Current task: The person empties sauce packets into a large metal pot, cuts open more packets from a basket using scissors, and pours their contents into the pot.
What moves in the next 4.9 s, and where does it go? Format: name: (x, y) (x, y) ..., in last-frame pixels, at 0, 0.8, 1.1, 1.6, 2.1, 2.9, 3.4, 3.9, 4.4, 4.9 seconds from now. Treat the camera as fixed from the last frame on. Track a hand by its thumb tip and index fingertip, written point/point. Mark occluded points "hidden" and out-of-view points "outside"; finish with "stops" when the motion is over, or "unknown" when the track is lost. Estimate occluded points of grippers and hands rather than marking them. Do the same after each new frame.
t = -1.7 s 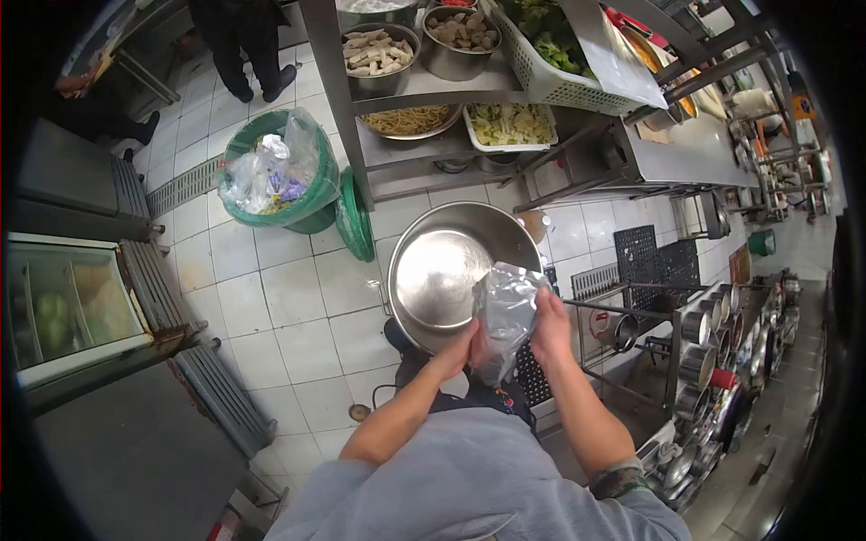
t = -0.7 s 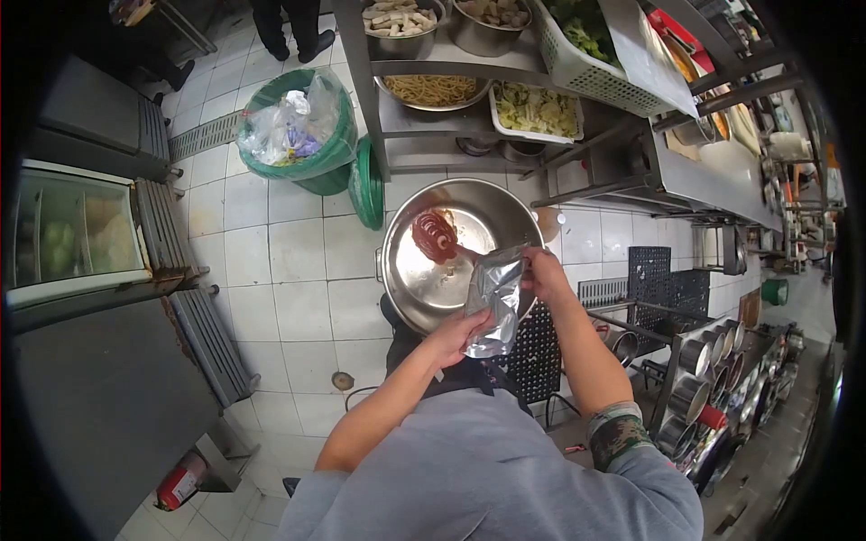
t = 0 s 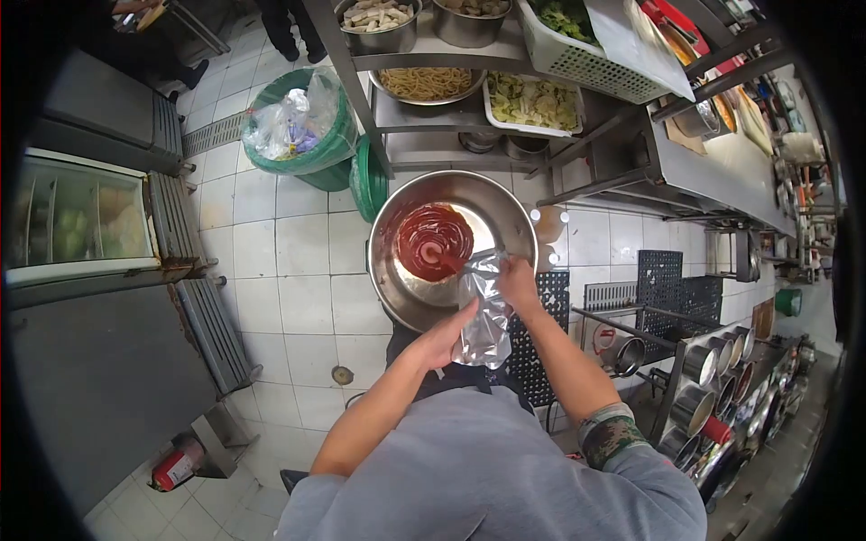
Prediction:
silver foil sauce packet: (483, 308) (466, 314) (467, 308) (467, 318) (466, 320) (467, 301) (458, 304) (468, 280) stops
left hand: (478, 306)/(491, 314) (468, 328)/(472, 330) (473, 321)/(481, 323) (458, 337)/(462, 327) (462, 309)/(482, 323) (479, 313)/(479, 321) (450, 318)/(453, 327) (452, 303)/(448, 312) (452, 287)/(455, 298) (450, 311)/(451, 315)
right hand: (503, 261)/(504, 268) (467, 295)/(465, 292) (469, 290)/(469, 290) (486, 277)/(467, 292) (459, 286)/(458, 290) (457, 282)/(456, 290) (477, 271)/(475, 283) (473, 291)/(471, 291) (465, 319)/(459, 318) (465, 309)/(460, 315)

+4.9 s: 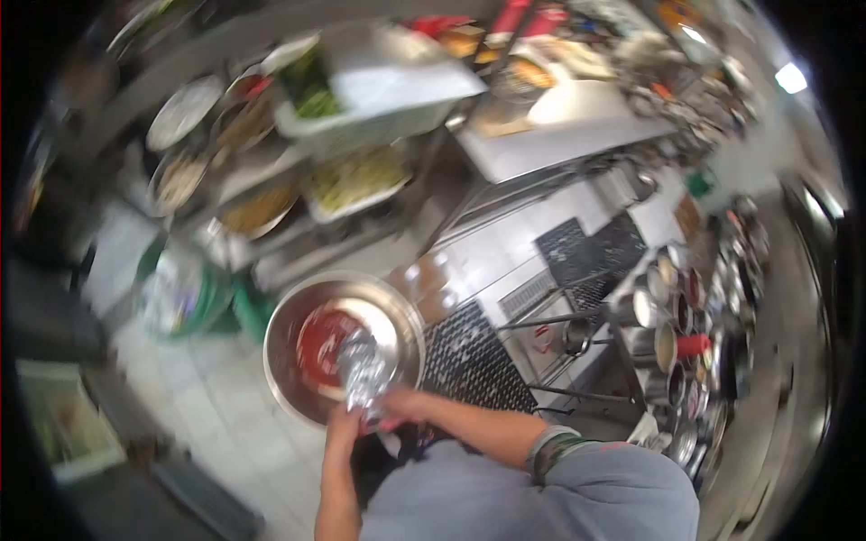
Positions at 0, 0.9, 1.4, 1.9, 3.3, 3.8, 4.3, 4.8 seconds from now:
silver foil sauce packet: (364, 373) (373, 355) (348, 375) (351, 372) (372, 387) (358, 383) stops
left hand: (359, 407)/(363, 408) (378, 402)/(367, 390) (375, 377)/(384, 384) (374, 375)/(382, 373) (353, 366)/(368, 368) (357, 375)/(361, 377) (340, 367)/(364, 364) (352, 368)/(361, 370)
right hand: (371, 399)/(372, 404) (359, 383)/(353, 392) (378, 404)/(383, 399) (384, 404)/(386, 395) (397, 410)/(397, 393) (374, 399)/(385, 416) (373, 392)/(380, 402) (378, 404)/(391, 404)

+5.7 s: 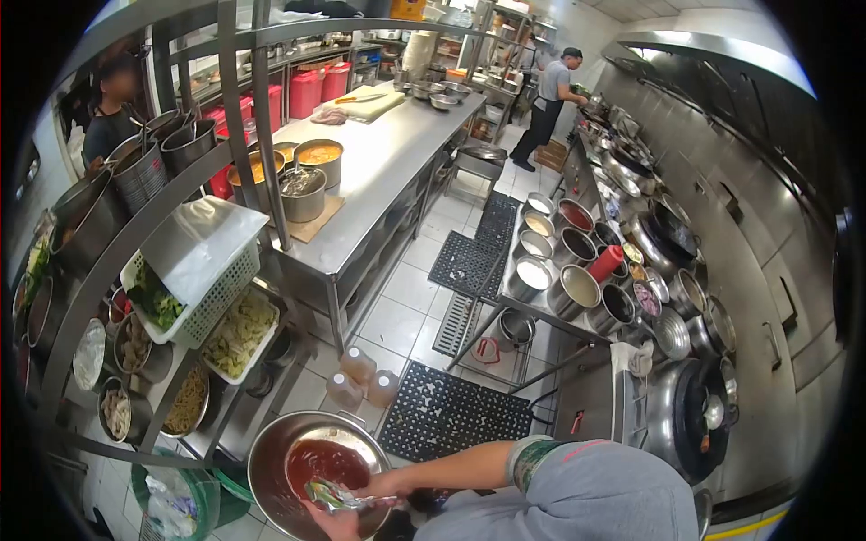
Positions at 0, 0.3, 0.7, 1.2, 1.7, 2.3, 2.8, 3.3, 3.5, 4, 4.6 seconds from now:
silver foil sauce packet: (336, 498) (346, 498) (347, 493) (344, 486) (335, 483) (340, 485) (330, 475) (338, 479) (346, 486) (338, 487) (350, 495)
left hand: (301, 497)/(317, 481) (317, 485)/(333, 482) (329, 482)/(336, 483) (327, 477)/(337, 476) (333, 476)/(345, 479) (328, 477)/(339, 478) (330, 467)/(339, 466) (340, 472)/(346, 476) (329, 476)/(342, 477) (330, 481)/(340, 481) (334, 486)/(343, 485)
right hand: (350, 494)/(377, 503) (353, 496)/(380, 509) (351, 496)/(379, 508) (359, 493)/(373, 496) (354, 499)/(362, 499) (352, 495)/(365, 505) (351, 489)/(363, 498) (357, 493)/(369, 500) (364, 495)/(375, 497) (359, 496)/(371, 494) (370, 501)/(382, 498)

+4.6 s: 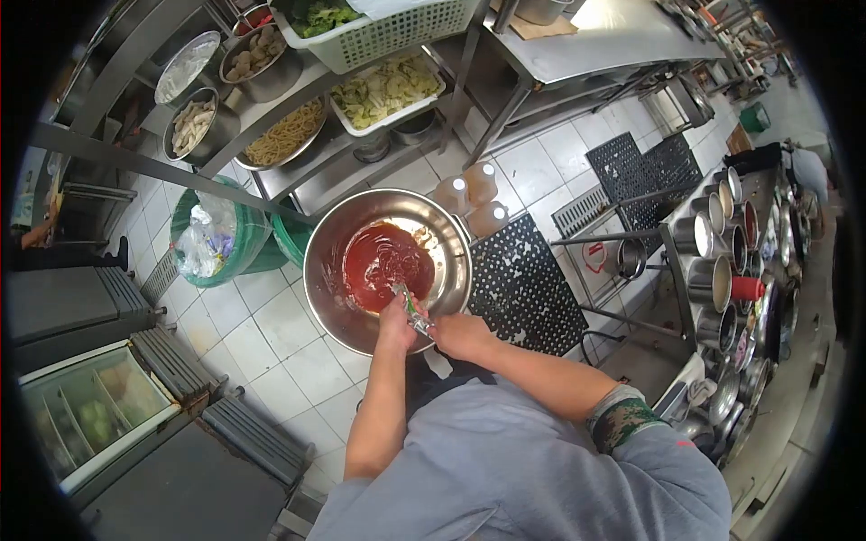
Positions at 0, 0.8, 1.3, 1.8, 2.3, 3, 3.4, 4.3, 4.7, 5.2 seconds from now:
silver foil sauce packet: (414, 311) (398, 327) (403, 306) (401, 305) (395, 306) (404, 306) (401, 295) (388, 320) (286, 337) hidden
left hand: (401, 291)/(411, 295) (385, 293)/(399, 289) (395, 288)/(405, 294) (399, 289)/(403, 298) (398, 303)/(400, 310) (404, 300)/(410, 304) (405, 291)/(407, 299) (381, 306)/(393, 315) (290, 331)/(294, 323) (203, 286)/(219, 276)
right hand: (434, 331)/(445, 334) (404, 340)/(406, 345) (413, 321)/(420, 329) (409, 322)/(418, 332) (402, 331)/(411, 344) (419, 347)/(422, 346) (421, 343)/(422, 342) (410, 347)/(416, 347) (336, 372)/(347, 354) (400, 397)/(407, 392)

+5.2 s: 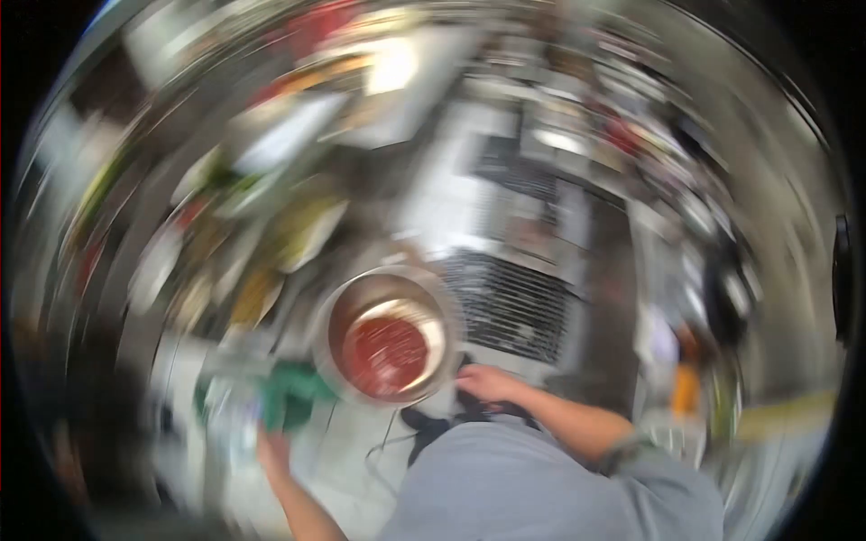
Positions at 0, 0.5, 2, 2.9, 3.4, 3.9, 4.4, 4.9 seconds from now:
silver foil sauce packet: hidden (695, 489) (706, 522) (725, 518) (719, 526) (711, 527) (707, 525) (705, 521)
black-handled scissors: hidden (680, 518) outside (720, 514) outside outside (706, 536) (708, 531)
left hand: (261, 425)/(270, 414) (432, 333)/(428, 328) (710, 507)/(707, 507) (717, 502)/(725, 491) (718, 510)/(719, 507) (713, 515)/(715, 512) (715, 512)/(718, 509) (716, 512)/(719, 506)
right hand: (460, 385)/(463, 383) (663, 397)/(663, 392) outside (705, 499)/(709, 498) outside/(695, 533) outside/(688, 536) (682, 527)/(690, 531) (690, 522)/(697, 524)

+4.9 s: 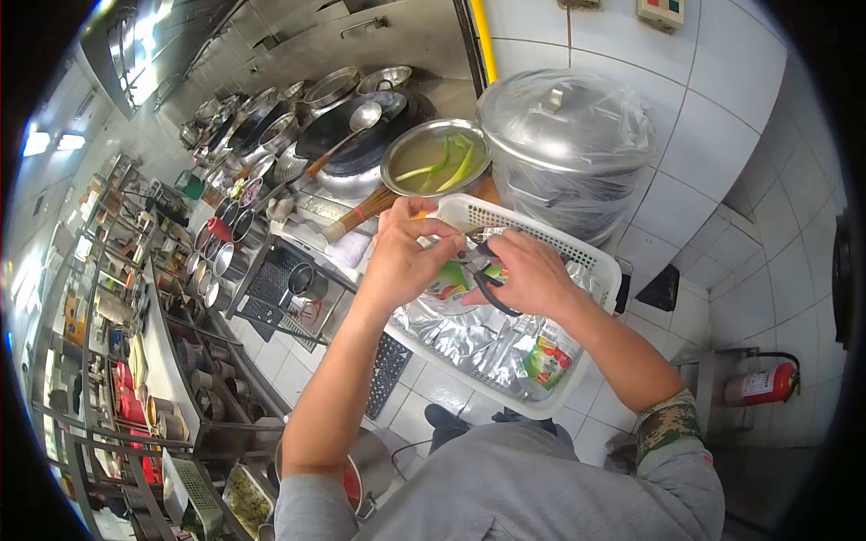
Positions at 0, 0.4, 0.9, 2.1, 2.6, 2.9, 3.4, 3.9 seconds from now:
silver foil sauce packet: (448, 284) (445, 280) (432, 282) (339, 461) outside (309, 527) (330, 497) (322, 486)
black-handled scissors: (482, 268) (478, 264) (523, 312) hidden hidden hidden hidden hidden
small foil packet corner: hidden (458, 238) (412, 218) hidden hidden hidden hidden hidden
left hand: (457, 247)/(452, 238) (444, 230)/(446, 225) (397, 210)/(410, 210) outside outside/(307, 537) (311, 528)/(311, 518) (335, 496)/(336, 489) (321, 504)/(336, 492)
right hand: (471, 292)/(502, 262) (468, 295)/(502, 269) (531, 309)/(535, 283) (326, 424)/(315, 414) (278, 532)/(280, 532) (318, 521)/(318, 509) (325, 495)/(330, 487) (310, 481)/(315, 482)

